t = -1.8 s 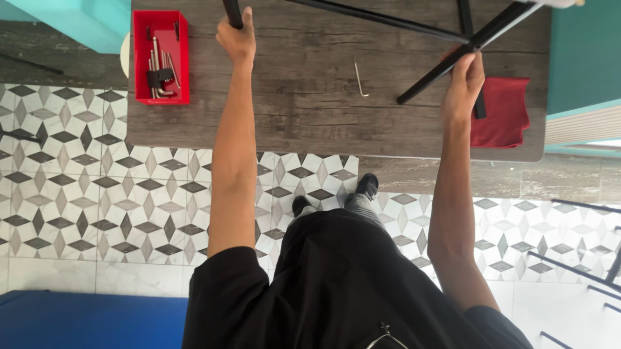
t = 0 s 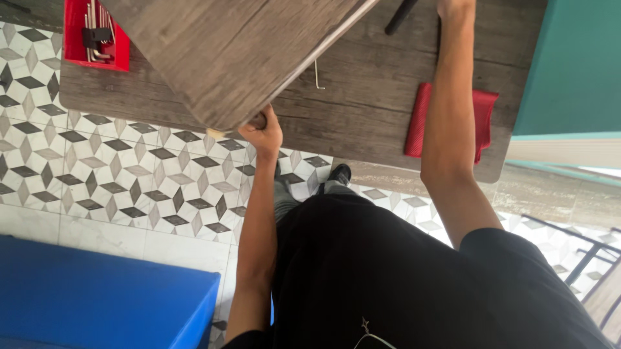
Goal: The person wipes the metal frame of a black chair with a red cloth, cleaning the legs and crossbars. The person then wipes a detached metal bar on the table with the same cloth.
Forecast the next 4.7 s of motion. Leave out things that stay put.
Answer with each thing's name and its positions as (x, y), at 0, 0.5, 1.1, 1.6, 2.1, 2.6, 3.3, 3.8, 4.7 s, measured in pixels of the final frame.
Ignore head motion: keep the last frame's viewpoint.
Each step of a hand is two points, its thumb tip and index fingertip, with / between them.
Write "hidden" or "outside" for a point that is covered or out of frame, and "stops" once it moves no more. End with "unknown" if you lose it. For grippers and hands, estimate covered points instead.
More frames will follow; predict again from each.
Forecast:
black metal chair with wooden seat: (243, 44) (289, 12) outside outside outside outside outside stops
red cloth: (479, 118) (479, 118) (479, 118) (479, 118) (479, 118) (479, 118) (479, 118) (452, 114) (429, 110)
flat black metal bar: (395, 69) (395, 69) (395, 69) (395, 69) (395, 69) (395, 69) (395, 69) (395, 69) (476, 62)
left hand: (265, 100)/(265, 110) (220, 60)/(215, 81) (204, 2)/(199, 23) (204, 0)/(202, 22) (201, 4)/(205, 22) (204, 40)/(179, 26) (394, 113)/(397, 107) (436, 113)/(422, 98) (383, 124)/(385, 110)

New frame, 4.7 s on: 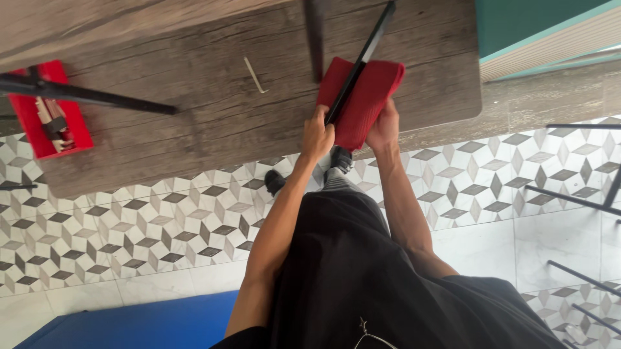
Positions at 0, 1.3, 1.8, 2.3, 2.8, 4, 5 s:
red cloth: (365, 100) (276, 133) (218, 154) (255, 126) (199, 141) (331, 127) (350, 136)
flat black metal bar: (361, 62) (239, 177) (262, 117) (228, 162) (263, 105) (287, 157) (298, 157)
left hand: (331, 123)/(329, 109) (222, 194)/(226, 192) (212, 187)/(214, 189) (191, 192)/(199, 196) (219, 169)/(224, 179) (242, 195)/(231, 188) (228, 200)/(219, 199)
right hand: (385, 95)/(370, 89) (306, 116)/(293, 101) (250, 134)/(239, 117) (286, 97)/(276, 87) (224, 115)/(228, 100) (337, 114)/(353, 91) (378, 122)/(375, 100)

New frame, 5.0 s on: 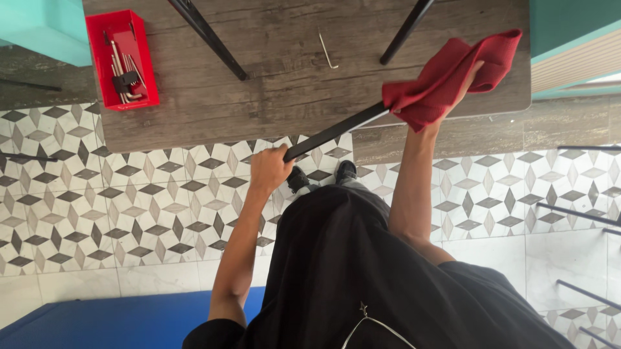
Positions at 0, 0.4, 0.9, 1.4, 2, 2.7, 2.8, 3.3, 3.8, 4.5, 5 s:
red cloth: (448, 80) (448, 69) (428, 72) (408, 65) (404, 63) (365, 95) (371, 95) (384, 89) (446, 76) (437, 68) (460, 53)
flat black metal bar: (374, 111) (378, 99) (372, 111) (349, 106) (347, 118) (403, 87) (402, 89) (424, 84) (373, 128) (367, 122) (389, 110)
left hand: (294, 155)/(285, 154) (299, 145)/(292, 139) (317, 139)/(310, 135) (322, 136)/(313, 139) (330, 144)/(320, 147) (340, 145)/(330, 146) (340, 147)/(330, 145) (351, 140)/(342, 133) (342, 149)/(332, 144) (346, 138)/(338, 130) (355, 138)/(347, 127)
right hand: (475, 68)/(467, 50) (479, 67)/(465, 47) (450, 84)/(436, 62) (455, 94)/(433, 59) (362, 92)/(387, 63) (390, 79)/(388, 75) (400, 76)/(397, 72) (427, 73)/(414, 64) (500, 65)/(481, 47) (483, 55)/(465, 42) (515, 32)/(493, 19)

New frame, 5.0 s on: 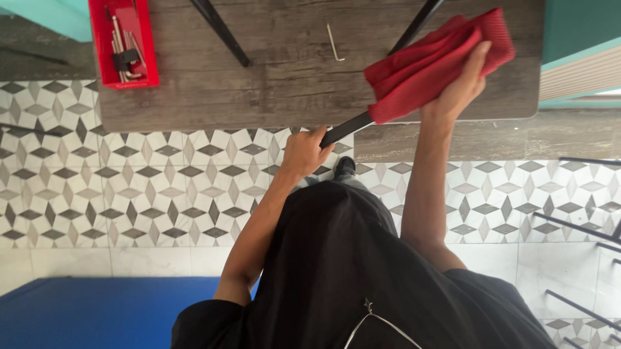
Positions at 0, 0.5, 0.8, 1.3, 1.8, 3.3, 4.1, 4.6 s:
red cloth: (435, 66) (397, 78) (430, 71) (432, 74) (369, 95) (374, 89) (358, 87) (419, 62)
flat black metal bar: (367, 118) (398, 97) (365, 123) (365, 131) (401, 88) (397, 94) (384, 83) (355, 131)
left hand: (333, 145)/(325, 133) (335, 146)/(325, 134) (324, 153)/(316, 146) (322, 160)/(312, 157) (337, 146)/(327, 139) (331, 152)/(321, 147) (326, 149)/(320, 147) (328, 156)/(319, 156)
right hand: (485, 49)/(466, 35) (449, 58)/(429, 45) (483, 60)/(462, 41) (484, 63)/(458, 48) (415, 75)/(395, 73) (419, 69)/(403, 71) (421, 62)/(401, 46) (489, 45)/(453, 29)

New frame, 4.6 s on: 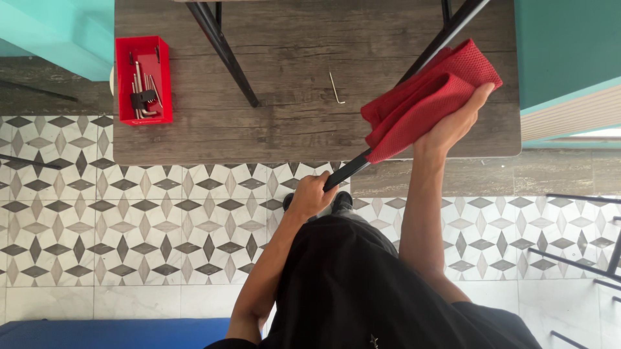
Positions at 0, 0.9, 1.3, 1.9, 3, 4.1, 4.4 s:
red cloth: (427, 100) (435, 110) (404, 135) (384, 138) (411, 129) (421, 110) (384, 118)
flat black metal bar: (365, 159) (374, 152) (408, 136) (411, 127) (397, 134) (389, 128) (389, 120)
left hand: (339, 183)/(330, 183) (341, 178)/(339, 164) (351, 179)/(351, 157) (351, 179)/(344, 173) (342, 179)/(337, 177) (335, 177)/(327, 177) (342, 174)/(334, 172)
right hand: (492, 87)/(457, 71) (497, 108)/(477, 81) (469, 126)/(450, 107) (438, 126)/(422, 112) (415, 122)/(413, 107) (415, 110)/(422, 91) (408, 101)/(406, 94)

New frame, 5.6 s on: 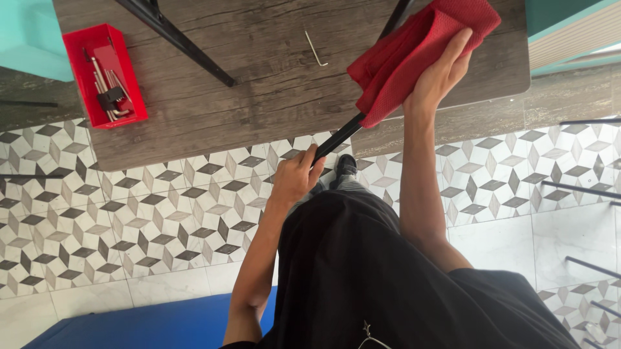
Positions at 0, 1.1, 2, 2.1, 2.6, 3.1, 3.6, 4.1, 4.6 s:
red cloth: (419, 56) (425, 51) (421, 44) (411, 49) (347, 96) (417, 55) (414, 64) (379, 78) (423, 54)
flat black metal bar: (359, 121) (379, 113) (372, 106) (366, 109) (377, 79) (363, 116) (360, 120) (389, 89) (374, 121)
left hand: (324, 160)/(315, 147) (339, 157)/(337, 165) (324, 153)/(325, 172) (324, 154)/(323, 173) (331, 147)/(327, 146) (324, 158)/(313, 144) (330, 151)/(321, 135) (343, 151)/(334, 136) (333, 160)/(336, 157)
right hand: (467, 35)/(451, 19) (491, 11)/(462, 5) (473, 12)/(447, 2) (467, 18)/(443, 6) (383, 68)/(364, 65) (474, 29)/(447, 20) (463, 48)/(445, 38) (415, 52)/(399, 51) (473, 27)/(447, 21)

